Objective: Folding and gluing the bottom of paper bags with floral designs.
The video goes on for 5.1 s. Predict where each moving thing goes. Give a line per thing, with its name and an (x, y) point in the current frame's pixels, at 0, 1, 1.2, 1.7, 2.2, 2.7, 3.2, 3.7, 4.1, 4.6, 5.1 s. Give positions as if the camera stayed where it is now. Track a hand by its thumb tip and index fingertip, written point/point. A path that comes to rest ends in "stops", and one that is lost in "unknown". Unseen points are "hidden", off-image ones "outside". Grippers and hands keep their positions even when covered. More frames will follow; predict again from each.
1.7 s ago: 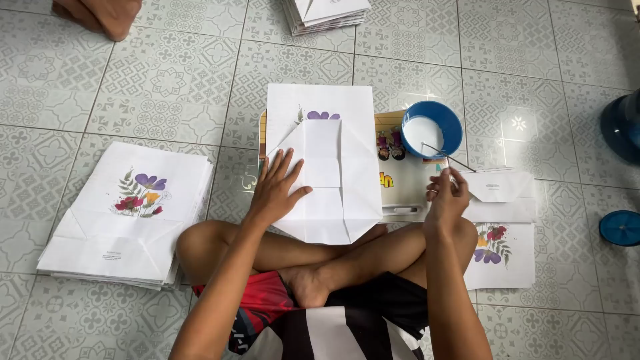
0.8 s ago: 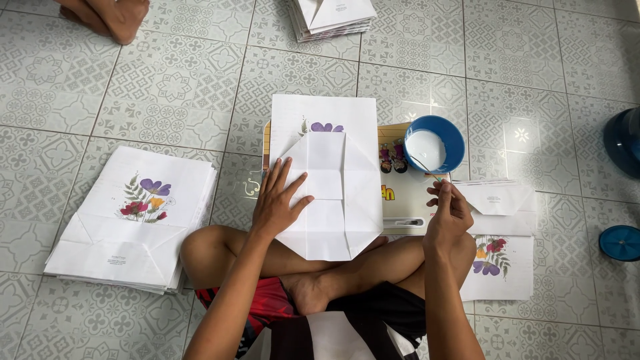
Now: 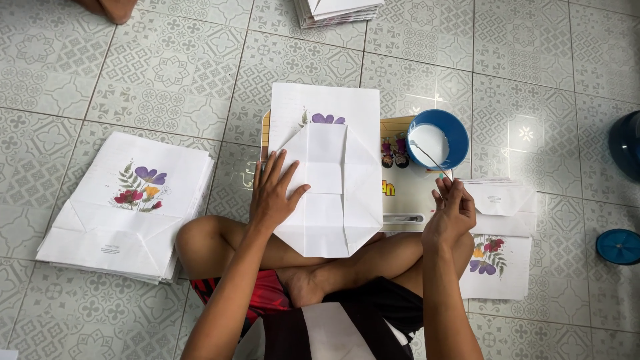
thin glue applicator stick: (431, 161) (429, 157) (434, 154) (444, 156) (337, 153) (297, 164) (309, 156) (332, 138) (301, 162) (350, 136) (370, 143)
right hand: (460, 185)/(457, 183) (466, 180)/(456, 180) (472, 178)/(462, 179) (479, 180)/(468, 181) (376, 159)/(370, 167) (330, 161)/(326, 168) (340, 155)/(337, 161) (363, 141)/(358, 147) (327, 160)/(326, 167) (379, 142)/(376, 150) (404, 155)/(398, 161)

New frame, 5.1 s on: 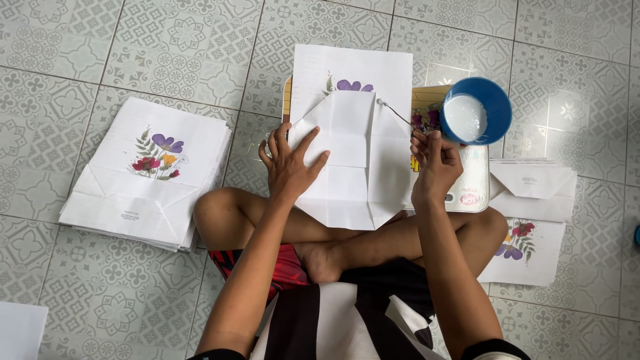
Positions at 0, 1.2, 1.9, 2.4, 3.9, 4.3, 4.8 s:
thin glue applicator stick: (400, 117) (402, 125) (403, 124) (412, 117) (337, 97) (365, 93) (341, 102)
left hand: (327, 153)/(317, 131) (328, 155)/(318, 132) (331, 156)/(311, 120) (333, 159)/(311, 141) (352, 162)/(348, 138) (334, 155)/(327, 129) (342, 154)/(330, 124)
right hand: (439, 132)/(429, 139) (441, 140)/(434, 145) (454, 150)/(442, 151) (462, 144)/(450, 143) (386, 103)/(369, 103) (408, 99)/(391, 100) (392, 103)/(376, 108)

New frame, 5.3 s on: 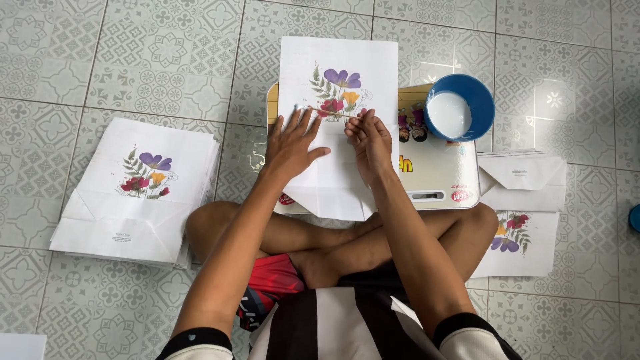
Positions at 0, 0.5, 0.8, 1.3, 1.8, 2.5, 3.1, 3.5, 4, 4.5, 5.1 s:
white paper bag with floral print: (338, 126) (334, 109) (335, 109) (329, 101) stops
thin glue applicator stick: (331, 113) (351, 125) (387, 164) (392, 185) (414, 168) (387, 193) (417, 167) (397, 184) (337, 186) (312, 173) (312, 180)
left hand: (331, 147)/(319, 119) (328, 139)/(331, 127) (336, 183)/(332, 134) (335, 168)/(327, 120) (335, 168)/(327, 120) (335, 167)/(328, 119) (321, 160)/(326, 122) (312, 164)/(326, 122) stops
right hand: (374, 111)/(360, 117) (404, 127)/(389, 131) (443, 165)/(430, 169) (435, 180)/(427, 187) (454, 174)/(443, 178) (419, 190)/(414, 194) (452, 174)/(445, 174) (426, 186)/(421, 189) (369, 180)/(365, 184) (332, 171)/(329, 172) (334, 182)/(332, 183)

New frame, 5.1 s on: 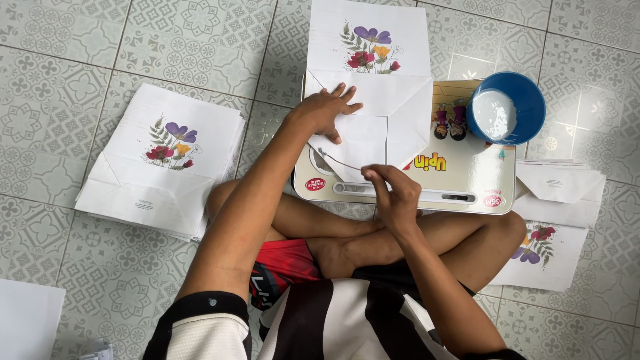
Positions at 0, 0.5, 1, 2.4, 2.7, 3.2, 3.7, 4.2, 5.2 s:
thin glue applicator stick: (344, 164) (364, 187) (347, 162) (381, 177) (374, 175) (386, 170) (394, 163) (373, 161) (365, 155)
right hand: (367, 169)/(364, 169) (389, 194)/(387, 195) (365, 165)/(363, 166) (424, 179)/(416, 183) (416, 158)/(409, 168) (418, 153)/(416, 160) (426, 142)/(424, 148) (402, 135)/(399, 144) (390, 128)/(387, 137)

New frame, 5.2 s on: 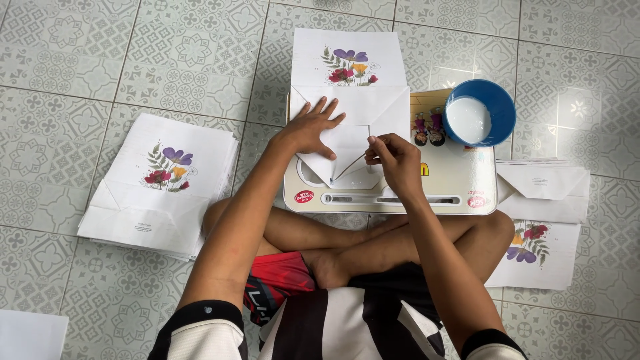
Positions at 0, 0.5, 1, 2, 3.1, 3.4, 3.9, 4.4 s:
white paper bag with floral print: (349, 101) (351, 102) (355, 102) (349, 91) (345, 90) stops
thin glue applicator stick: (351, 165) (386, 157) (493, 121) (480, 147) stops
left hand: (335, 161)/(344, 116) (336, 159)/(346, 114) (333, 161)/(347, 115) (344, 94)/(336, 100) (363, 133)/(363, 104) (359, 144)/(352, 106) (321, 145)/(317, 115) (330, 165)/(323, 142)
right hand: (371, 138)/(370, 147) (418, 136)/(415, 140) (521, 114)/(522, 119) (330, 185)/(344, 151) (329, 140)/(332, 108) (334, 148)/(334, 112) (356, 145)/(361, 117) (357, 168)/(361, 141)

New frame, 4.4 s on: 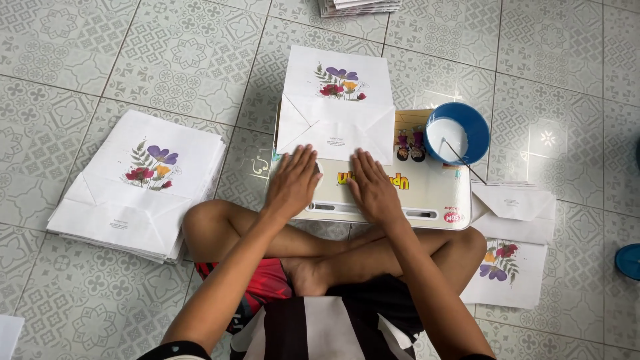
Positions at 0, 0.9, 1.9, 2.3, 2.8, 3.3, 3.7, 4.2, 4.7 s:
white paper bag with floral print: (338, 104) (338, 130) (331, 171) (321, 172) (164, 175) (138, 199) stops
left hand: (322, 174)/(316, 152) (290, 187)/(282, 162) (316, 246)/(324, 251) (301, 244)/(307, 240) (114, 244)/(127, 242) (85, 259)/(62, 271) (88, 207)/(61, 196) (91, 209)/(61, 201) (90, 219)/(63, 209)
right hand: (347, 178)/(352, 154) (379, 198)/(380, 188) (351, 110)/(352, 98) (348, 108)/(346, 96) (204, 116)/(202, 98) (170, 170)/(168, 140) (112, 262)/(113, 221) (128, 269)/(124, 226) (126, 256)/(133, 230)

